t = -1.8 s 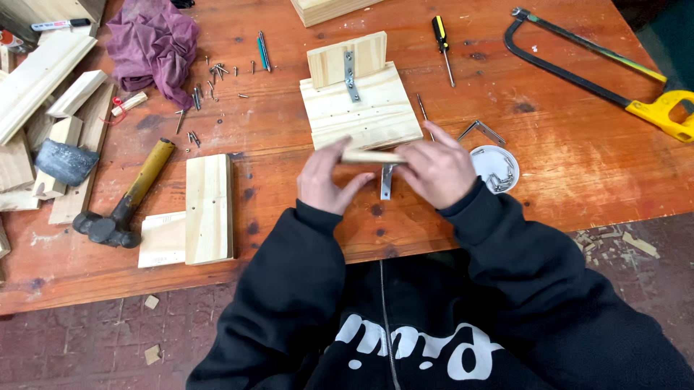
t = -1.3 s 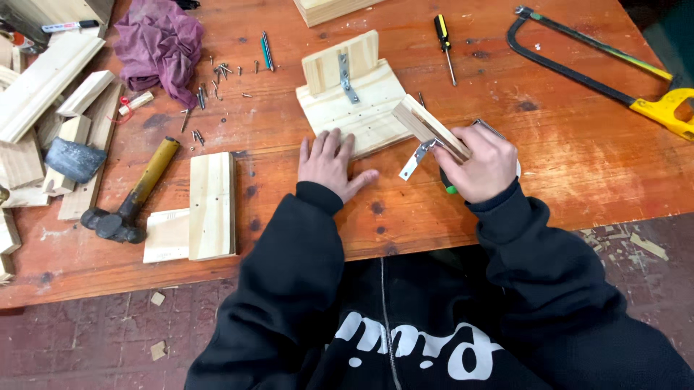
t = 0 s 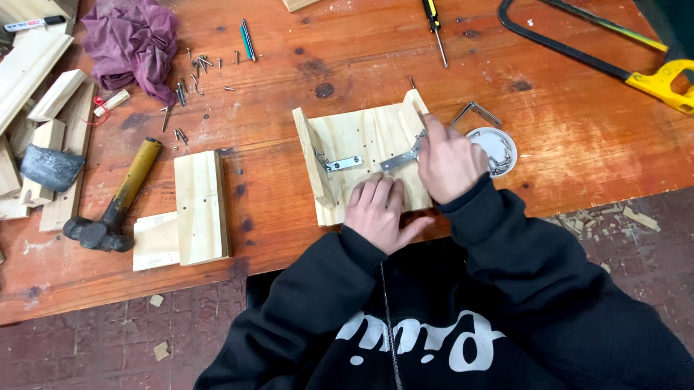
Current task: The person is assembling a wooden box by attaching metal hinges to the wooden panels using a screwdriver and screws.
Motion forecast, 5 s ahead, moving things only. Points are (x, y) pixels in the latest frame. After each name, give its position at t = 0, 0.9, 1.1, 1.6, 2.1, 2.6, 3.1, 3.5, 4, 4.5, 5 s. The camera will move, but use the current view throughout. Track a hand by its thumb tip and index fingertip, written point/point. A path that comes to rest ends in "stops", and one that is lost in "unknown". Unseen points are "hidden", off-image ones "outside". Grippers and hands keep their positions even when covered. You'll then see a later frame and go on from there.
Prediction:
small metal screw: hidden hidden hidden hidden hidden hidden (464, 147) hidden hidden hidden (394, 150)
left hand: (431, 220)/(399, 183) (447, 227)/(407, 168) (446, 226)/(406, 168) (445, 225)/(406, 168) (445, 222)/(406, 169) (443, 220)/(405, 168) (445, 221)/(405, 168) (441, 218)/(401, 166) stops
right hand: (425, 141)/(424, 119) (417, 150)/(418, 125) (416, 147)/(415, 121) (419, 146)/(416, 123) (460, 139)/(457, 119) (490, 171)/(489, 162) (464, 149)/(463, 145) (393, 142)/(397, 144) (397, 138)/(396, 141) (390, 145)/(390, 140) (426, 117)/(432, 111)

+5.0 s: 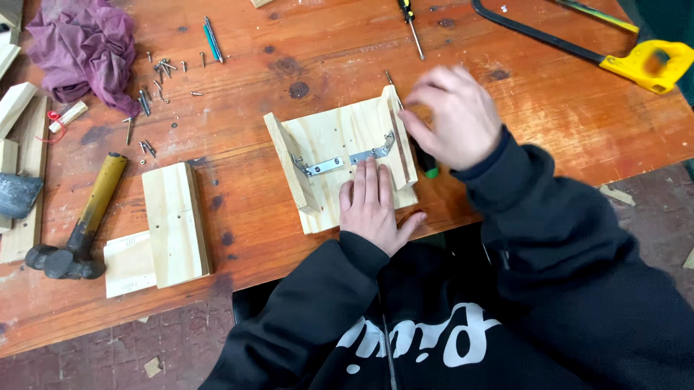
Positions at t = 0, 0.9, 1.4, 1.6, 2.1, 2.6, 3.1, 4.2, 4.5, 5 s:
green and black screwdriver: (416, 144) (491, 76) (427, 90) (418, 92) (409, 87) (398, 85) (392, 87) (399, 92) (397, 91) (396, 97)
right hand: (404, 115)/(409, 108) (509, 83)/(550, 58) (426, 70)/(459, 17) (413, 72)/(445, 18) (394, 76)/(429, 23) (384, 67)/(408, 24) (381, 77)/(397, 24) (383, 82)/(411, 41) (383, 79)/(407, 35) (378, 85)/(398, 45)

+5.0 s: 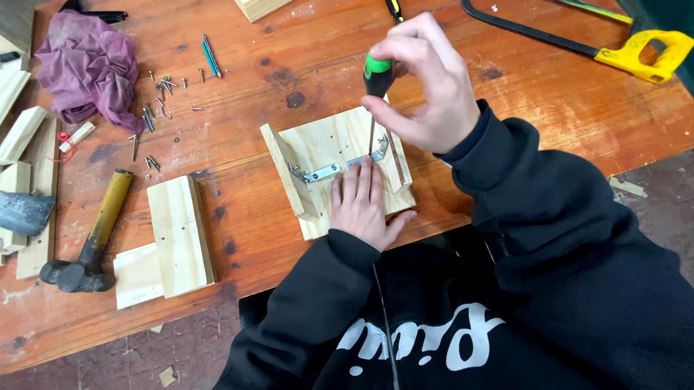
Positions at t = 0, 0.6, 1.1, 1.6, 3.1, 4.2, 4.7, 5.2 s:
green and black screwdriver: (374, 103) (371, 104) (371, 105) (370, 106) (423, 85) (430, 161) (419, 132) (419, 132)
right hand: (361, 91)/(375, 53) (364, 91)/(374, 49) (365, 97)/(373, 55) (366, 101)/(375, 55) (429, 83)/(477, 30) (422, 182)/(437, 175) (458, 134)/(465, 132) (450, 132)/(457, 129)

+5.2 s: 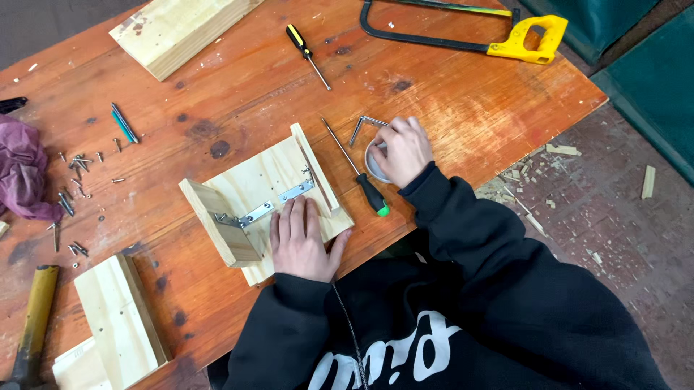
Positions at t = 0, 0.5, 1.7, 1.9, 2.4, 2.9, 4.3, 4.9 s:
small metal screw: hidden (352, 149) (281, 198) (282, 198) (282, 199) (281, 199) hidden (278, 199)
right hand: (374, 149)/(379, 144) (355, 150)/(356, 152) (292, 191)/(293, 192) (293, 191)/(294, 195) (278, 183)/(290, 190) (291, 198)/(291, 197) (288, 198)/(289, 194) (301, 173)/(299, 167)

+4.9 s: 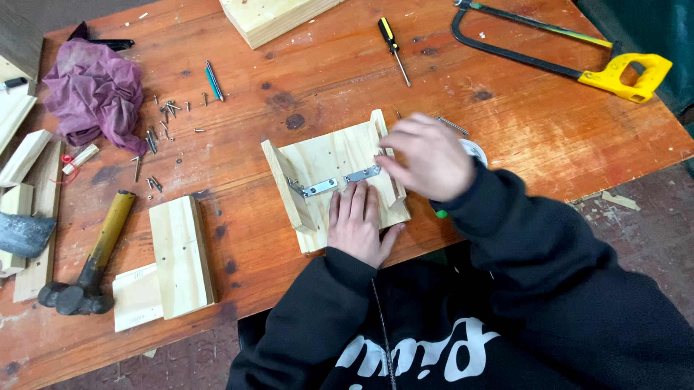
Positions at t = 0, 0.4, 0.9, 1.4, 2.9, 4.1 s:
green and black screwdriver: (437, 206) (437, 206) (437, 178) (481, 104) (321, 116) (322, 117)
right hand: (382, 157)/(381, 150) (422, 210)/(426, 196) (437, 199)/(440, 182) (506, 99)/(566, 75) (335, 93)/(335, 48) (329, 106)/(334, 56)

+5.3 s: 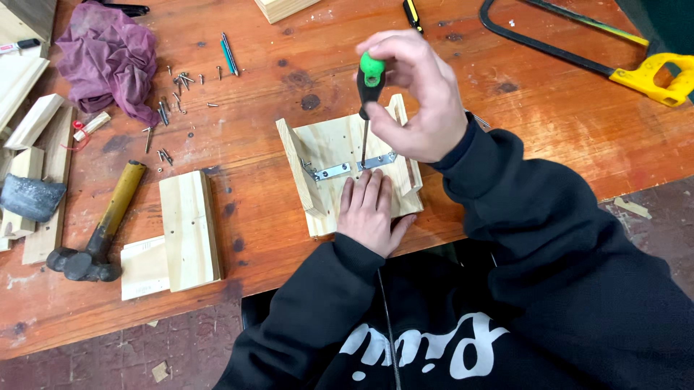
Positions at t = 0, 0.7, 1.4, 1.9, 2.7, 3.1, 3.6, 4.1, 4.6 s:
green and black screwdriver: (368, 109) (364, 112) (383, 107) (377, 104) (382, 100) (381, 104) (380, 107) (365, 119) (385, 107)
right hand: (372, 103)/(373, 59) (364, 105)/(372, 65) (384, 84)/(398, 46) (370, 85)/(391, 45) (383, 89)/(398, 39) (381, 99)/(395, 43) (377, 94)/(395, 46) (362, 119)/(362, 68) (380, 96)/(402, 48)

